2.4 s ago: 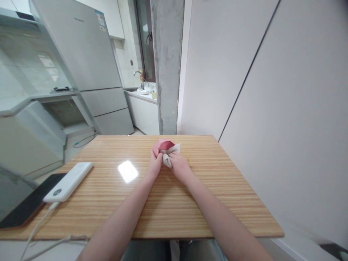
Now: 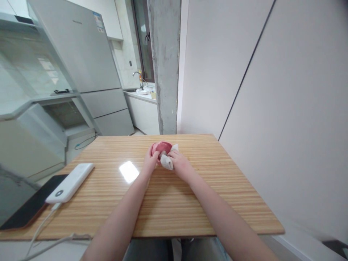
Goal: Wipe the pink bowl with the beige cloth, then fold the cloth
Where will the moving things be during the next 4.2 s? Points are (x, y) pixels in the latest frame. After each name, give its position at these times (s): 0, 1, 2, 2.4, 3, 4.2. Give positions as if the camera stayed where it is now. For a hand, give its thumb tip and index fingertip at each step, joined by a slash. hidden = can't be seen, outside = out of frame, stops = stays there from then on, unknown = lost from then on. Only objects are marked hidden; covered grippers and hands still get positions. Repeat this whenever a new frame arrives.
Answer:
left hand: (159, 150)/(156, 143) (160, 152)/(156, 144) (165, 151)/(160, 148) (167, 151)/(157, 143) (164, 151)/(157, 142) (163, 151)/(155, 141)

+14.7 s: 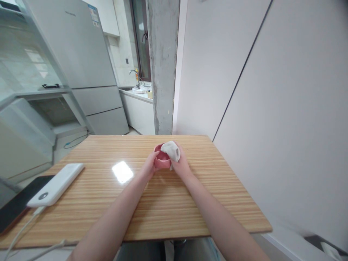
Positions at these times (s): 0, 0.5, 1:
beige cloth: (172, 151) (188, 145) (179, 152)
right hand: (169, 155)/(168, 145) (183, 146)/(180, 143) (173, 150)/(171, 150)

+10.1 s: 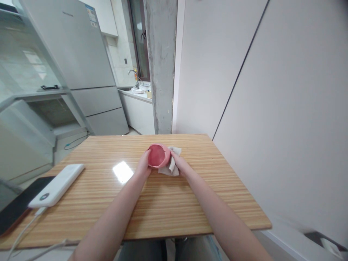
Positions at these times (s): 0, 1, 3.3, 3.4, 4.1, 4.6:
pink bowl: (159, 156) (200, 143) (207, 151) stops
beige cloth: (172, 165) (173, 165) (157, 165) (156, 164) (164, 156) (165, 156)
left hand: (152, 149)/(154, 148) (171, 169)/(172, 166) (130, 148)/(131, 149) (135, 149)/(130, 148) (146, 156)/(142, 155) (145, 158)/(140, 156)
right hand: (170, 150)/(165, 153) (207, 144)/(206, 140) (175, 166)/(176, 159) (177, 165)/(175, 162) (186, 157)/(186, 149) (188, 157)/(187, 153)

